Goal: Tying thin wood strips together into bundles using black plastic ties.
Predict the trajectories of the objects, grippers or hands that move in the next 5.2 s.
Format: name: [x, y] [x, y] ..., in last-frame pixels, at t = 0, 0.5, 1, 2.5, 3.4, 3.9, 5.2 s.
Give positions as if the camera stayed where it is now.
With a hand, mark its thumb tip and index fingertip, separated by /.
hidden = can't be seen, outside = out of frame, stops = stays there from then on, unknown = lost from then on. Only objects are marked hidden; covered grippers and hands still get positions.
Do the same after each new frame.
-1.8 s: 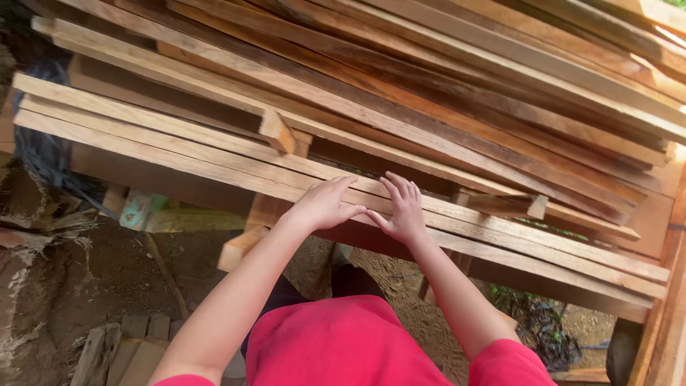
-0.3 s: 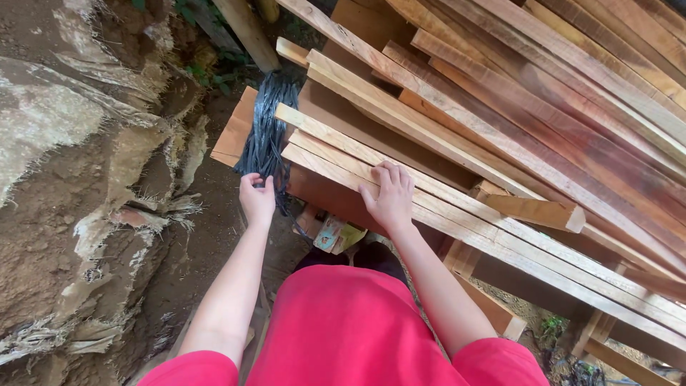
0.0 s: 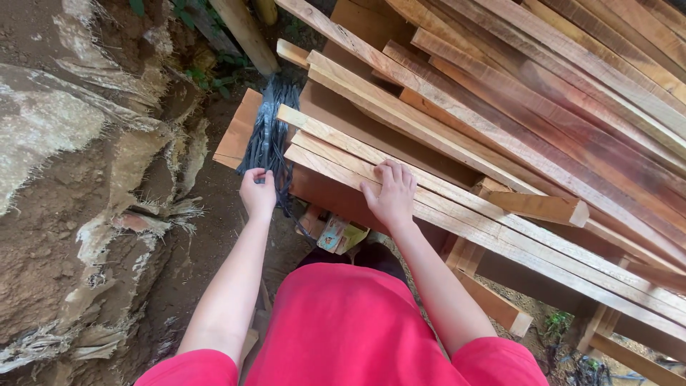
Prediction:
black plastic tie: [260, 177] [303, 177] [403, 202] [432, 188] [442, 189] [465, 217] [483, 202]
left hand: [271, 174]/[265, 173] [320, 201]/[313, 201] [377, 239]/[374, 231] [389, 216]/[403, 209] [397, 234]/[396, 227] [423, 252]/[419, 246] [494, 253]/[490, 258]
right hand: [361, 186]/[376, 172] [340, 187]/[348, 175] [406, 161]/[398, 159] [435, 184]/[431, 185] [454, 190]/[451, 186] [481, 209]/[464, 198] [476, 206]/[472, 202]

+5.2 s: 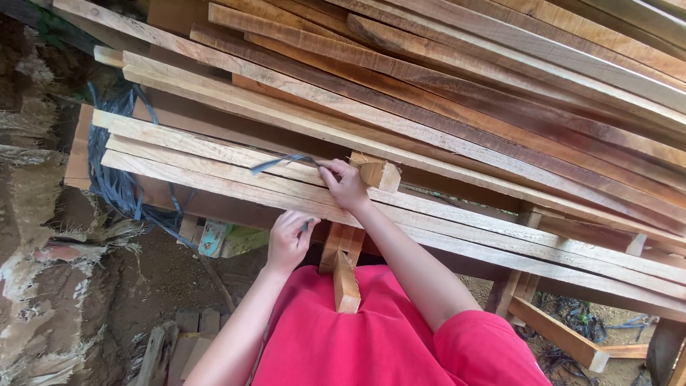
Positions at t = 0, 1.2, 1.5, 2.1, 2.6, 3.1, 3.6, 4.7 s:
black plastic tie: [313, 165] [316, 186] [316, 187] [315, 179] [315, 176] [315, 178] [315, 174] [318, 174]
left hand: [317, 217]/[319, 223] [300, 195]/[302, 195] [258, 206]/[251, 213] [320, 188]/[313, 179] [313, 172]/[315, 173] [320, 182]/[319, 183] [319, 209]/[319, 211] [322, 183]/[316, 182]
right hand: [320, 170]/[314, 167] [314, 175]/[321, 187] [316, 175]/[322, 188] [318, 172]/[323, 186] [319, 166]/[324, 180] [316, 171]/[325, 181] [315, 170]/[313, 167] [319, 166]/[319, 172]

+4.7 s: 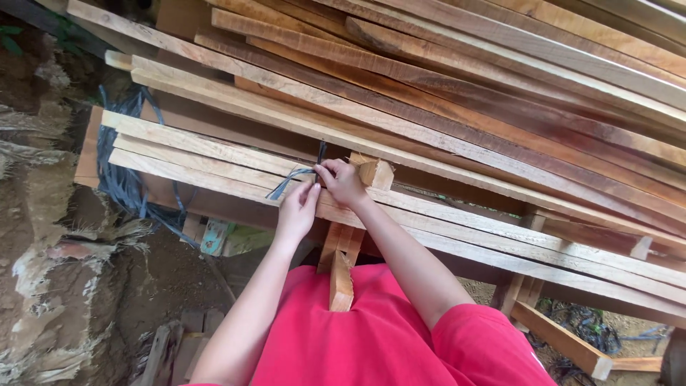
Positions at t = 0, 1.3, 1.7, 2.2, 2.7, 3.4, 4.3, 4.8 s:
left hand: [320, 185]/[315, 185] [316, 172]/[312, 166] [316, 173]/[313, 170] [317, 171]/[313, 171] [318, 171]/[314, 170] [305, 162]/[319, 171] [329, 202]/[328, 202] [318, 182]/[321, 195]
right hand: [318, 168]/[317, 174] [316, 165]/[314, 172] [316, 164]/[320, 161] [318, 177]/[318, 175] [326, 176]/[321, 171] [326, 161]/[325, 176] [321, 172]/[336, 153] [321, 165]/[320, 175]

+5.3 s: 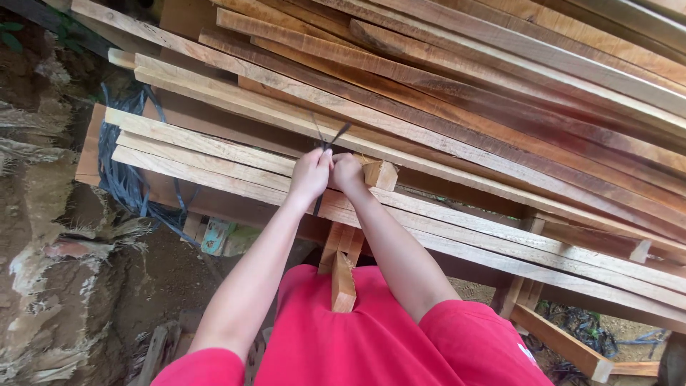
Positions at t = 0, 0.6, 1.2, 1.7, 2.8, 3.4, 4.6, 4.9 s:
black plastic tie: [325, 172] [324, 192] [327, 189] [326, 187] [321, 173] [322, 188] [319, 175] [319, 177]
left hand: [329, 151]/[331, 172] [326, 198]/[328, 207] [330, 199]/[329, 207] [329, 198]/[329, 207] [322, 142]/[330, 156] [323, 199]/[326, 211] [308, 145]/[318, 159] [321, 152]/[326, 168]

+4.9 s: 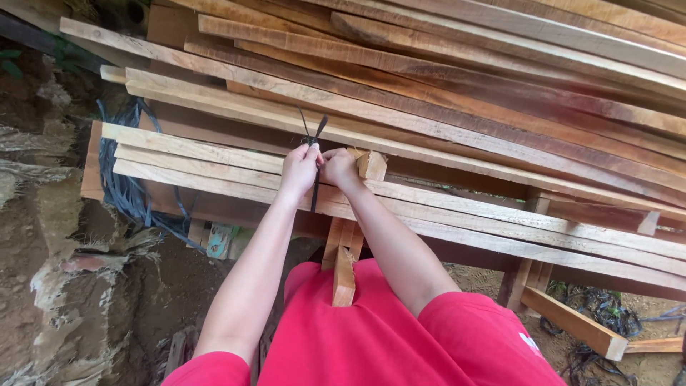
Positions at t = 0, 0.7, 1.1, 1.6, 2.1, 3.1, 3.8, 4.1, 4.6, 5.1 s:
left hand: [317, 145]/[323, 161] [324, 183]/[326, 197] [298, 144]/[310, 150] [307, 158]/[314, 151] [321, 175]/[322, 170] [312, 171]/[320, 182] [313, 125]/[316, 131] [308, 144]/[322, 136] [311, 168]/[312, 165] [318, 163]/[316, 162]

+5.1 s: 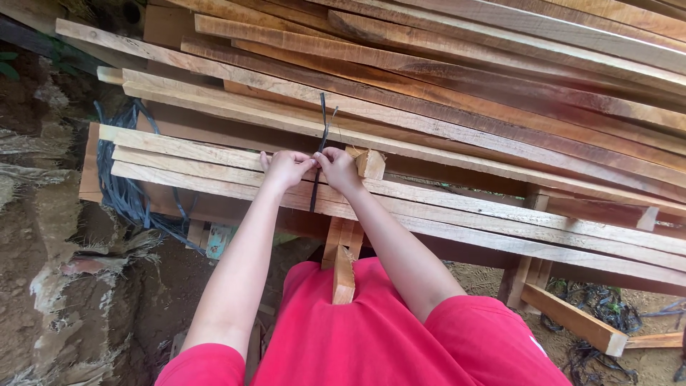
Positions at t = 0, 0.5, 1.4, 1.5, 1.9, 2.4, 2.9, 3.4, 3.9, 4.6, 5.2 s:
left hand: [314, 162]/[312, 161] [312, 161]/[312, 162] [320, 162]/[314, 161] [320, 161]/[315, 161] [317, 155]/[313, 160] [315, 147]/[313, 151] [318, 141]/[315, 145] [319, 151]/[314, 146] [323, 144]/[319, 148] stops
right hand: [320, 158]/[316, 162] [320, 162]/[318, 158] [322, 169]/[325, 171] [316, 170]/[324, 171] [319, 166]/[322, 162] [328, 172]/[328, 170] [325, 180]/[332, 180] [321, 177]/[326, 175] [321, 176]/[323, 179] [324, 175]/[318, 183] [327, 176]/[321, 188]

